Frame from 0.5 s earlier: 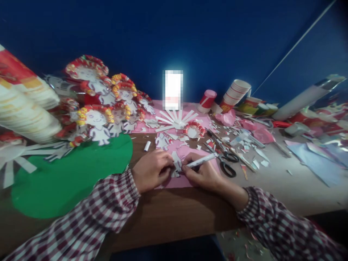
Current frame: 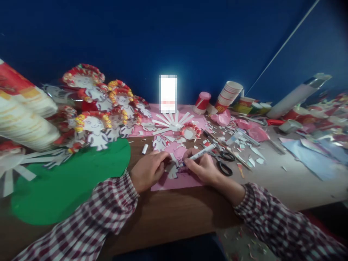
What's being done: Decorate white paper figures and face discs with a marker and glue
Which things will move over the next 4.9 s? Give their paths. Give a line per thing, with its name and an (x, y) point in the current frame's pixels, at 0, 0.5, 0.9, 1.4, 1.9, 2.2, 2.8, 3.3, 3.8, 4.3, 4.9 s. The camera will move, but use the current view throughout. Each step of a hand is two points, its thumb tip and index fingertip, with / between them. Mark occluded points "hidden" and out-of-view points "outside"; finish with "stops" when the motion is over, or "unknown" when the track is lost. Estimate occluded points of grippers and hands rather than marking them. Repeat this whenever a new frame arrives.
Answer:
white marker pen: (201, 154) (196, 162) (195, 163) (194, 162) (194, 161) (194, 162) (193, 163) (203, 152) (203, 152) (196, 162) (194, 162)
left hand: (164, 164)/(170, 163) (167, 168)/(173, 168) stops
right hand: (185, 161)/(186, 163) (181, 171)/(181, 171) (180, 171)/(180, 172) (180, 171)/(180, 171) (180, 172)/(181, 172) (180, 172)/(180, 173) (181, 175)/(181, 176) (187, 156)/(189, 160) (187, 155)/(188, 156) (180, 171)/(181, 170) (179, 170)/(179, 170)

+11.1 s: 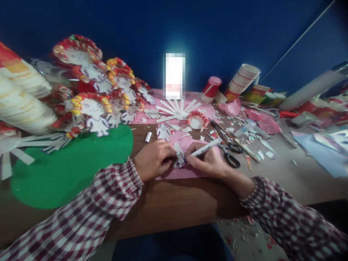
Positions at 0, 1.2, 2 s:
white marker pen: (204, 149) (199, 154) (206, 146)
right hand: (186, 158)/(188, 160) (183, 165)/(183, 164) (187, 156)/(190, 157)

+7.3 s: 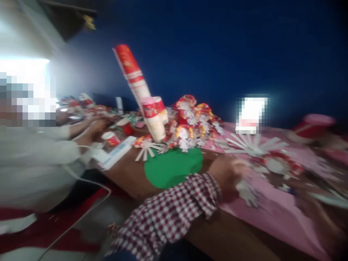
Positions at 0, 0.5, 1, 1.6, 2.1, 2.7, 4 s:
white marker pen: hidden (313, 206) (291, 200) (299, 200) (291, 204) stops
left hand: (249, 179)/(252, 173) (246, 181)/(248, 183) (243, 189)/(247, 190) (242, 187)/(249, 190) (244, 188)/(250, 192) stops

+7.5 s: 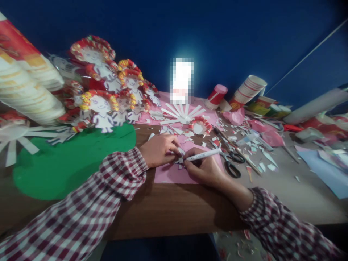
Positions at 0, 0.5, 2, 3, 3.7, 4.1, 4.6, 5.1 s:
white marker pen: (204, 154) (208, 151) (202, 156) (199, 157) (201, 155) (208, 149) (214, 142) (220, 139)
right hand: (186, 162)/(185, 161) (188, 160)/(188, 161) (183, 163)/(182, 162) (183, 164)/(179, 162) (183, 162)/(182, 161) (187, 158)/(189, 158) (197, 147)/(196, 150) (202, 141)/(201, 146)

